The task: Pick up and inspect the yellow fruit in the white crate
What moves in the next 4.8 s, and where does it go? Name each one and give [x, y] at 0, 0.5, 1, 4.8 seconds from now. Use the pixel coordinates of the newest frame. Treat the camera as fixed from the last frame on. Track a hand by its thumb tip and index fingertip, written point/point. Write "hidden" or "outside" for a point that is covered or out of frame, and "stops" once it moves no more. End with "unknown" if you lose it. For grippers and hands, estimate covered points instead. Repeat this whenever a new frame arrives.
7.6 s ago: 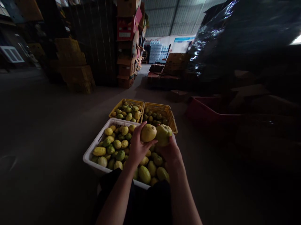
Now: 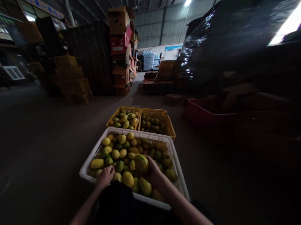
large bumpy yellow fruit: [97, 164] [97, 164] [97, 164] [130, 140]
left hand: [112, 169]/[114, 172] [112, 170]/[113, 172] [112, 169]/[113, 170] [127, 136]/[134, 131]

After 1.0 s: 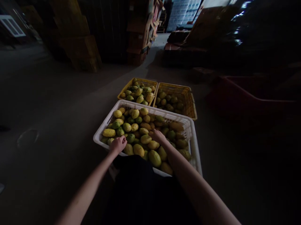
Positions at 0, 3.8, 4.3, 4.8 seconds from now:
large bumpy yellow fruit: [109, 133] [148, 117] [151, 118] [152, 120]
small greenish-yellow fruit: hidden [193, 131] [184, 124] [180, 123]
left hand: [124, 140]/[125, 141] [148, 112]/[157, 107] [146, 113]/[152, 106] [145, 111]/[153, 104]
right hand: [148, 131]/[151, 131] [197, 127]/[201, 121] [193, 114]/[191, 114] [181, 112]/[180, 114]

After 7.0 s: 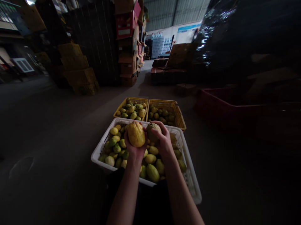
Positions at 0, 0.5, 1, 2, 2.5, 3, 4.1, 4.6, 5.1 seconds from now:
large bumpy yellow fruit: [136, 134] [135, 135] [139, 135] [137, 134] [157, 129] [159, 131] stops
small greenish-yellow fruit: [153, 132] [152, 131] [155, 133] [129, 131] [137, 133] [140, 132] [144, 133] stops
left hand: [128, 129]/[134, 121] [127, 129]/[132, 121] [130, 128]/[136, 121] [131, 127]/[136, 120] [131, 126]/[136, 123] [132, 128]/[134, 121] [136, 127]/[142, 128] stops
right hand: [150, 129]/[151, 124] [150, 130]/[150, 124] [159, 125]/[156, 125] [129, 140]/[135, 129] [161, 124]/[157, 123] [159, 125]/[158, 124] [162, 126]/[158, 128] stops

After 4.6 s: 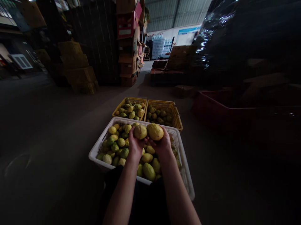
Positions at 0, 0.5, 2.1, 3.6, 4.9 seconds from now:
large bumpy yellow fruit: [155, 132] [155, 132] [155, 132] [156, 126] [154, 127]
small greenish-yellow fruit: [140, 132] [141, 132] [141, 132] [137, 128] [134, 128]
left hand: [133, 127]/[138, 127] [133, 127]/[138, 128] [134, 127]/[140, 129] [145, 128]/[133, 122] [142, 128]/[130, 123]
right hand: [157, 125]/[153, 127] [157, 125]/[153, 128] [157, 126]/[154, 128] [147, 128]/[159, 119] [149, 127]/[160, 122]

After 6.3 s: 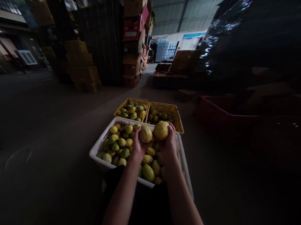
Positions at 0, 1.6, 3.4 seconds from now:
large bumpy yellow fruit: [161, 131] [163, 131] [167, 134]
right hand: [169, 124]/[167, 122] [168, 126]/[167, 123] [168, 131]/[166, 129]

